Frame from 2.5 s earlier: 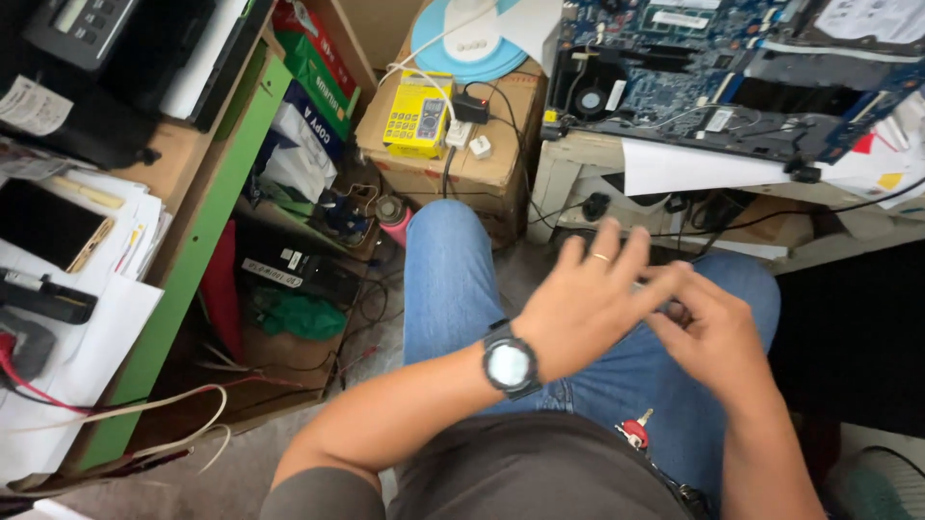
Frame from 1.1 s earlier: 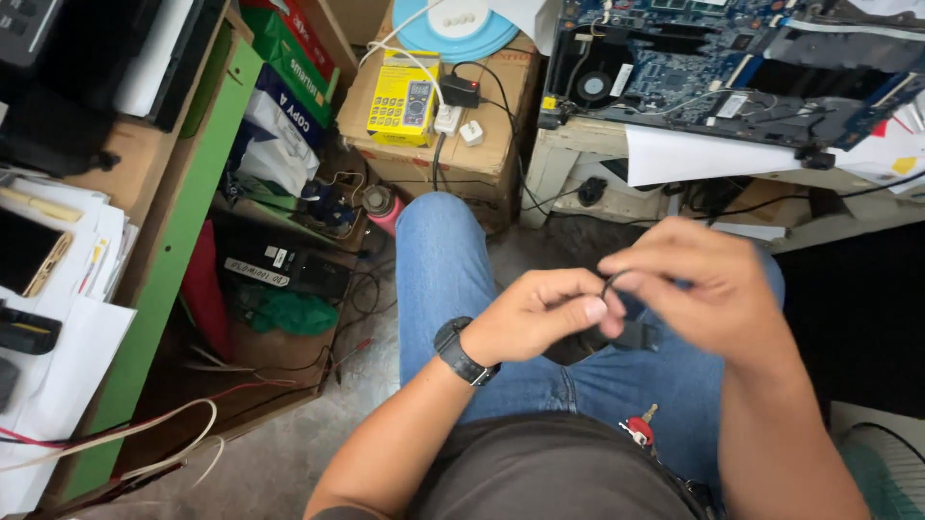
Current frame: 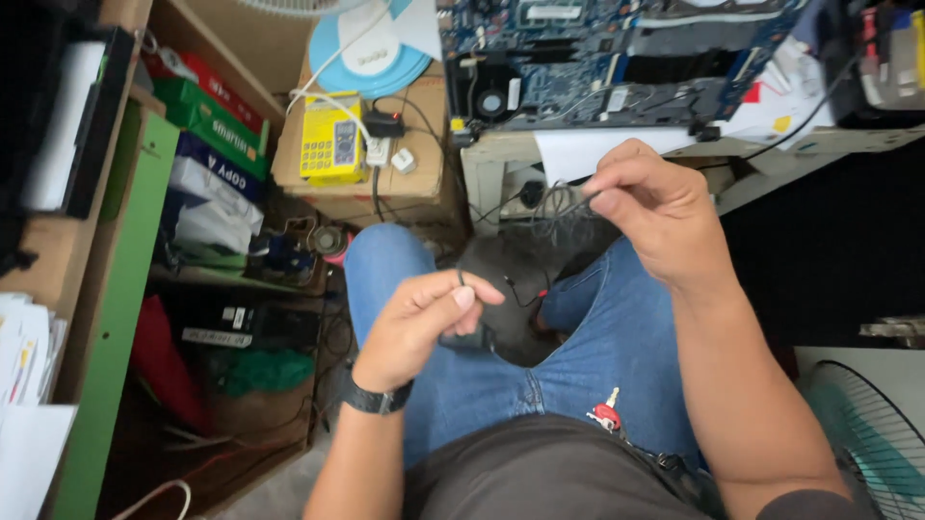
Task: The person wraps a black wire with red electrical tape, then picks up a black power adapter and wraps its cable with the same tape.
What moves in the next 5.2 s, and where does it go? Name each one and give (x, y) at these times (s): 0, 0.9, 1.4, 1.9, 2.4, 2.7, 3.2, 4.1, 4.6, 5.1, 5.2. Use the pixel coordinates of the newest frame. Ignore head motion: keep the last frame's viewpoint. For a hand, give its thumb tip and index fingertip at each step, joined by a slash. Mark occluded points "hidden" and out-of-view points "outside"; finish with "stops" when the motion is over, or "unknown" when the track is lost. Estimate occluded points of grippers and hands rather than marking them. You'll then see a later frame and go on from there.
black power adapter with thin bundled cable: (556, 224) (529, 257) (527, 246) (538, 261) (545, 271) (591, 253) (577, 264) (536, 267) (530, 275) (542, 303) (544, 306)
left hand: (468, 292)/(494, 294) (545, 280)/(521, 233) (522, 276)/(506, 231) (540, 288)/(539, 260) (532, 303)/(534, 264) (497, 278)/(500, 256) (532, 289)/(527, 260) (518, 289)/(512, 259) (511, 280)/(518, 268) (523, 282)/(531, 272) (525, 284)/(533, 273)
right hand: (589, 196)/(588, 189) (565, 270)/(559, 266) (608, 248)/(584, 227) (564, 261)/(566, 238) (565, 259)/(571, 225) (623, 236)/(623, 217) (599, 244)/(602, 219) (583, 253)/(570, 219) (558, 269)/(552, 265) (577, 265)/(557, 259) (564, 281)/(550, 277)

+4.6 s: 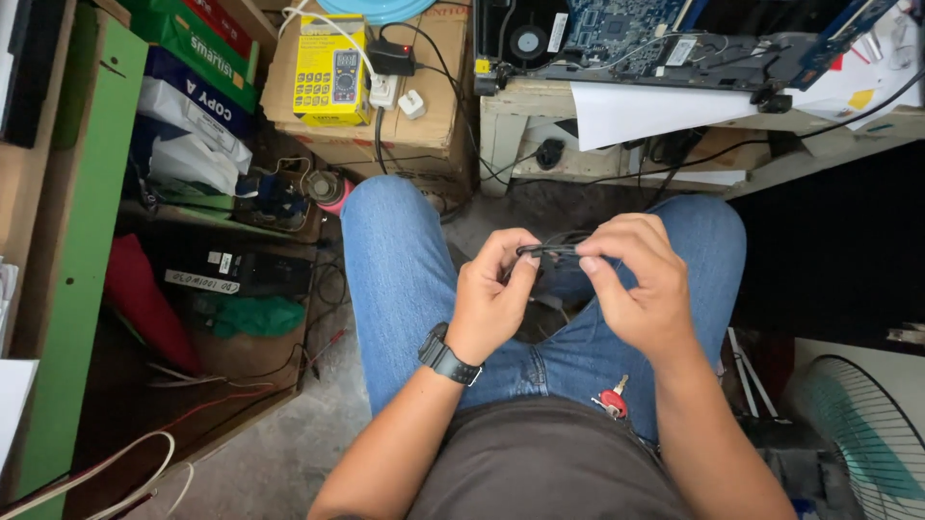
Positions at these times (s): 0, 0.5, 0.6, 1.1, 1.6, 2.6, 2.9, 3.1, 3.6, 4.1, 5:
black power adapter with thin bundled cable: (552, 256) (563, 288) (564, 292) (576, 296) (572, 305) (561, 260) (580, 258) (586, 256) (566, 252) (561, 263) (497, 261)
left hand: (528, 258)/(538, 246) (543, 262)/(552, 252) (545, 265)/(554, 254) (558, 282)/(563, 284) (553, 276)/(562, 288) (518, 244)/(527, 249) (545, 253)/(552, 256) (551, 261)/(557, 269) (580, 291)/(543, 211) (553, 274)/(565, 256) (521, 237)/(530, 236)
right hand: (585, 253)/(579, 248) (607, 251)/(586, 242) (590, 266)/(574, 260) (594, 263)/(590, 257) (615, 237)/(609, 234) (557, 300)/(566, 238) (581, 277)/(587, 229) (597, 265)/(587, 232) (568, 269)/(580, 222) (594, 287)/(581, 230) (564, 304)/(546, 292)

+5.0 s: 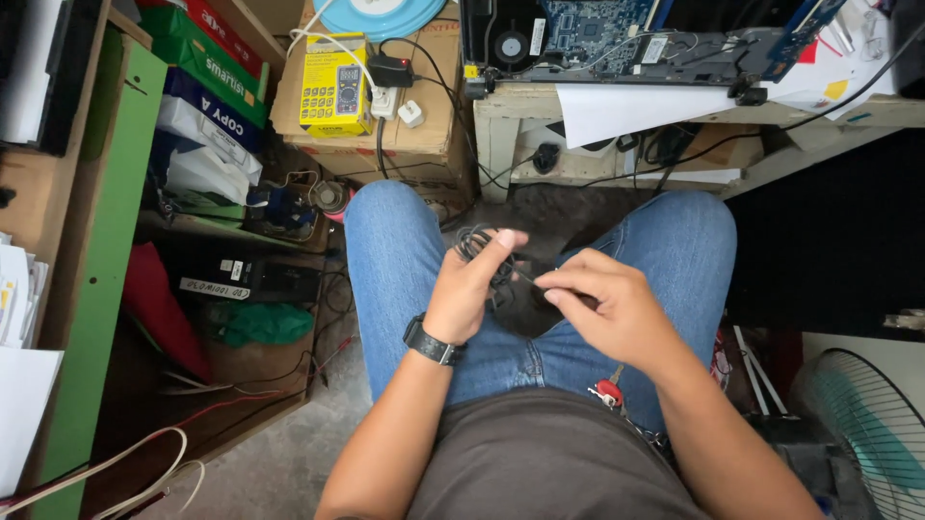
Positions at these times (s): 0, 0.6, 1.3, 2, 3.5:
black power adapter with thin bundled cable: (488, 254) (500, 260) (540, 282) (526, 293) (469, 197)
left hand: (511, 230)/(520, 230) (513, 231)/(527, 249) (563, 260)/(559, 279) (531, 239)/(563, 246) (474, 161)/(500, 180)
right hand: (554, 293)/(536, 281) (560, 302)/(543, 300) (551, 264)/(555, 251) (540, 268)/(542, 244) (576, 238)/(568, 241)

